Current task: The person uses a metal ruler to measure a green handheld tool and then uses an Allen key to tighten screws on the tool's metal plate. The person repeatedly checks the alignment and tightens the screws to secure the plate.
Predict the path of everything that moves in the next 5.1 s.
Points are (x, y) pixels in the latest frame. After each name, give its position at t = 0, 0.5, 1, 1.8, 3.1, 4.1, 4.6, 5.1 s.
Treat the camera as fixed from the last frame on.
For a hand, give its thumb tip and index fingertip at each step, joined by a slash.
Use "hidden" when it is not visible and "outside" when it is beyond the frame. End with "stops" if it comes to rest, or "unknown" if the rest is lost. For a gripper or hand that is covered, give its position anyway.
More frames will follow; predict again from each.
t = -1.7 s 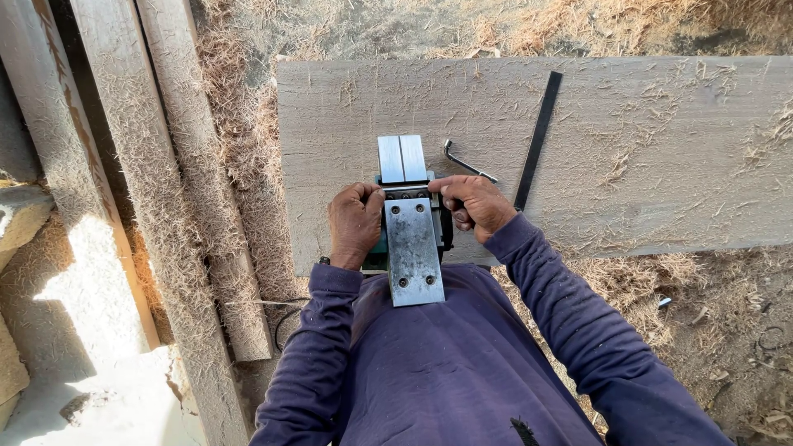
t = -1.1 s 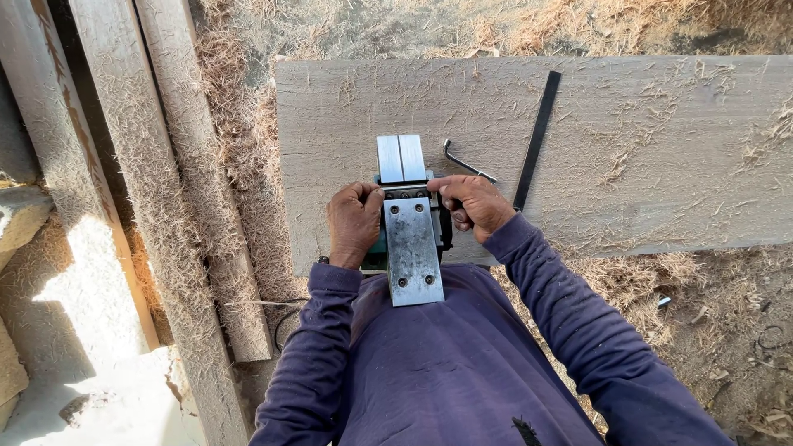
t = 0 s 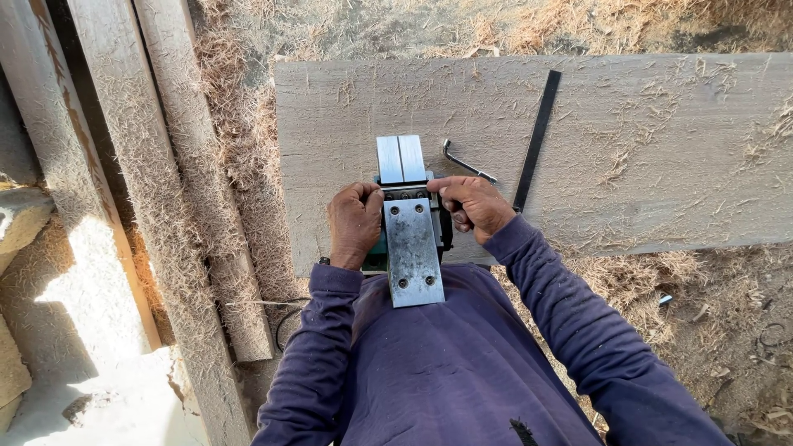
left hand: (379, 192)/(378, 194) (380, 193)/(378, 195) (378, 189)/(366, 179) (393, 194)/(368, 175) (396, 192)/(373, 178) (375, 206)/(374, 194) (376, 207)/(380, 193) (376, 209)/(381, 190)
right hand: (443, 193)/(430, 187) (443, 194)/(430, 188) (448, 193)/(436, 184) (420, 192)/(420, 185) (403, 193)/(411, 188) (443, 191)/(446, 187) (444, 198)/(445, 187) (480, 204)/(487, 195)

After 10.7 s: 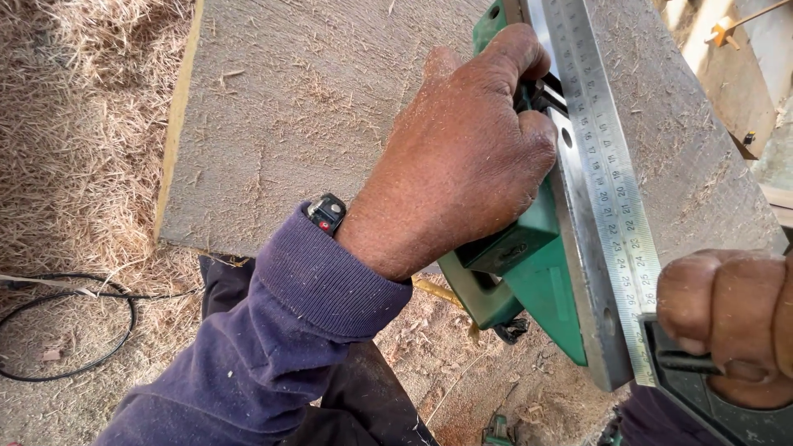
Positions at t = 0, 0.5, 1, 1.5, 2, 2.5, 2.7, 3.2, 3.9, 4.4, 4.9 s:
green electric planer: (558, 211) (551, 222) (552, 229) (558, 215) (560, 216) (560, 206) (547, 198) (523, 185) (533, 199) (559, 190) (552, 184)
metal ruler (combination square): hidden hidden (625, 203) (620, 226) (614, 233) (660, 189) (622, 199) (637, 177) stops
left hand: (529, 127)/(540, 65) (540, 127)/(548, 57) (538, 128)/(545, 55) (518, 137)/(538, 79) (523, 133)/(542, 81) (524, 141)/(541, 83) (516, 140)/(501, 71) (516, 131)/(497, 77) (547, 121)/(480, 88) (547, 124)/(464, 93) (547, 113)/(465, 89)

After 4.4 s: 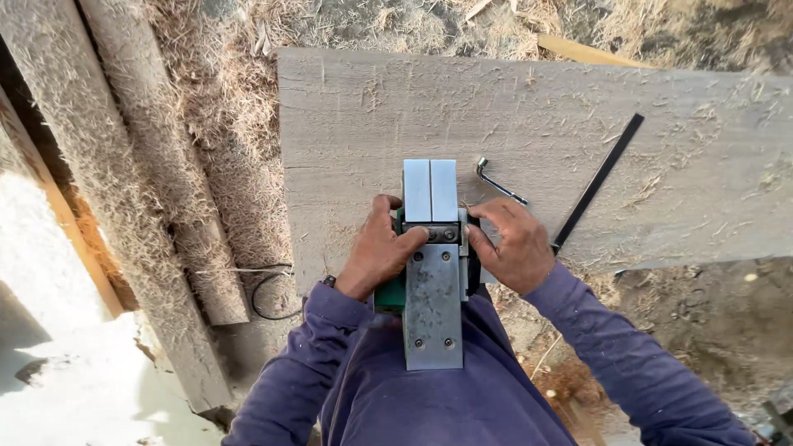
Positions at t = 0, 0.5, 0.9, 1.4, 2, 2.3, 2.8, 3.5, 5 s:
L-shaped Allen key wrench: (497, 186) (497, 186) (497, 186) (497, 186) (497, 186) (497, 186) (497, 186) (497, 186) (502, 160)
left hand: (422, 231)/(395, 203) (418, 229)/(394, 202) (417, 231)/(392, 203) (414, 230)/(391, 205) (403, 244)/(399, 218) (401, 245)/(398, 222) (403, 244)/(396, 221) (398, 243)/(393, 220) (409, 230)/(392, 220)
right hand: (469, 229)/(473, 211) (457, 239)/(455, 233) (441, 238)/(454, 230) (439, 234)/(452, 230) (492, 221)/(493, 220) (426, 252)/(427, 242) (423, 249)/(418, 240) (422, 226)/(425, 219) (486, 182)/(503, 173)

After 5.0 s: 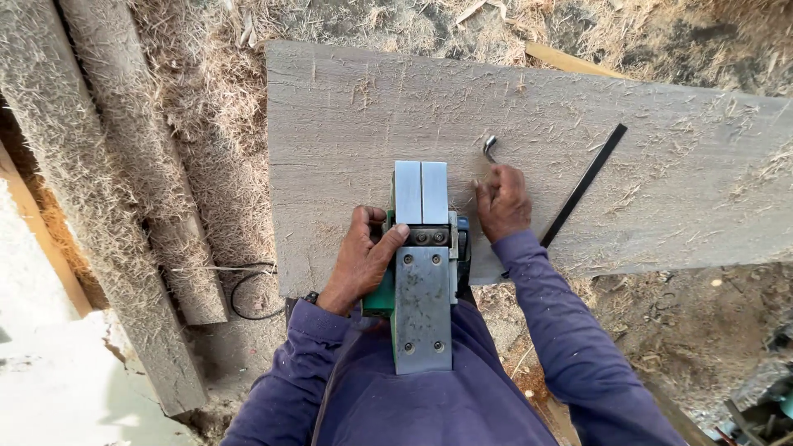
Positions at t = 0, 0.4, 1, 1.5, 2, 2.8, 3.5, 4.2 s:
L-shaped Allen key wrench: (493, 160) (511, 155) (468, 199) (450, 235) (448, 235) (448, 245) (449, 238) (442, 227)
right hand: (476, 181)/(492, 173) (504, 166)/(524, 160) (487, 208)/(474, 210) (458, 235)/(466, 236) (458, 236)/(467, 238) (456, 253)/(466, 254) (459, 242)/(473, 245) (453, 232)/(461, 220)

